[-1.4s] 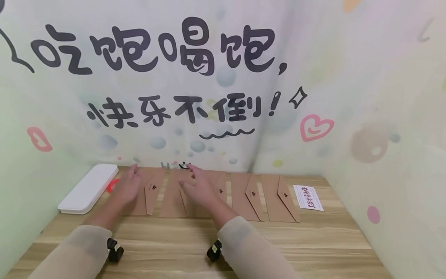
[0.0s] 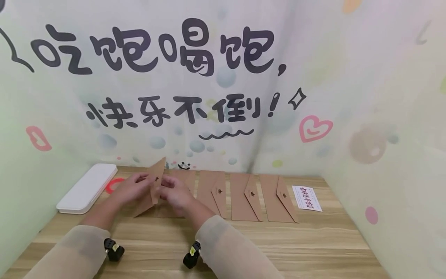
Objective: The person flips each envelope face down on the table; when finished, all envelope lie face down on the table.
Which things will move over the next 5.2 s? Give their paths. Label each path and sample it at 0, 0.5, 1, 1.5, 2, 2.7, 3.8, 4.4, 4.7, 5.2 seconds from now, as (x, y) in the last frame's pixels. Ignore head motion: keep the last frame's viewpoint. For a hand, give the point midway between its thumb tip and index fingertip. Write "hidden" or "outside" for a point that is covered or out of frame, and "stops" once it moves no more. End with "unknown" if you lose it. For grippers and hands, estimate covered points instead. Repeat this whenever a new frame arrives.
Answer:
left hand: (152, 176) (162, 174) (147, 170) (132, 182) (136, 183) (156, 173) (174, 180) (172, 181) (175, 182) (184, 182)
right hand: (158, 182) (155, 181) (151, 184) (155, 187) (154, 188) (182, 180) (198, 185) (198, 186) (199, 185) (195, 186)

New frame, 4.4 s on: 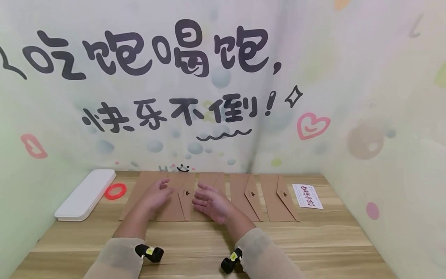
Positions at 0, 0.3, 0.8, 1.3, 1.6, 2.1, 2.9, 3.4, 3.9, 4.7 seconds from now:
brown paper envelope: (176, 196) (176, 196) (183, 193) (183, 192) (184, 192) (183, 190) (178, 195) stops
left hand: (171, 183) (174, 185) (183, 184) (189, 181) (188, 180) (177, 176) (165, 185) (173, 174) (196, 175) (203, 182)
right hand: (197, 188) (198, 187) (194, 188) (187, 189) (186, 189) (191, 189) (197, 187) (198, 181) (222, 177) (231, 181)

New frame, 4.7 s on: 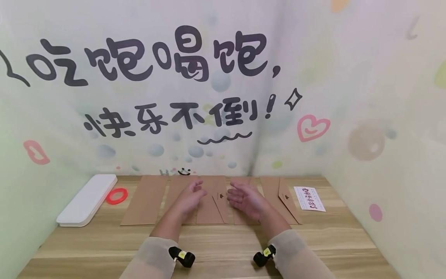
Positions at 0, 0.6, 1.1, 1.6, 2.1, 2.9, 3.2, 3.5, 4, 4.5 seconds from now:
left hand: (204, 185) (206, 188) (216, 192) (220, 186) (218, 182) (203, 185) (203, 187) (208, 189) (231, 190) (241, 191)
right hand: (233, 184) (233, 184) (231, 183) (222, 187) (217, 189) (229, 189) (230, 188) (230, 188) (252, 186) (262, 186)

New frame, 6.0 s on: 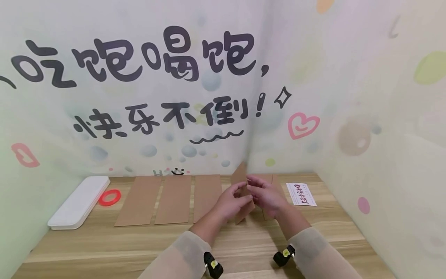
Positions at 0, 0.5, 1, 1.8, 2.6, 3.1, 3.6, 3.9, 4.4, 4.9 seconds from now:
left hand: (249, 188) (245, 186) (232, 189) (232, 197) (262, 197) (266, 196) (271, 197) (274, 197) (279, 189) (276, 189)
right hand: (246, 181) (243, 183) (249, 186) (258, 184) (283, 180) (288, 184) (288, 183) (283, 183) (275, 181) (274, 187)

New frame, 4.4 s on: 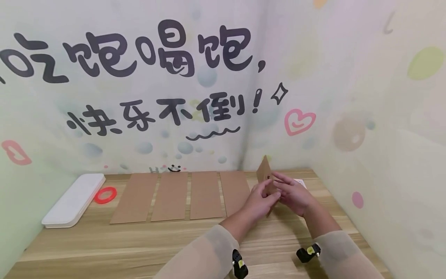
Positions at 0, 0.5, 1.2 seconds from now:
left hand: (276, 186) (273, 186) (261, 191)
right hand: (272, 178) (270, 183) (281, 183)

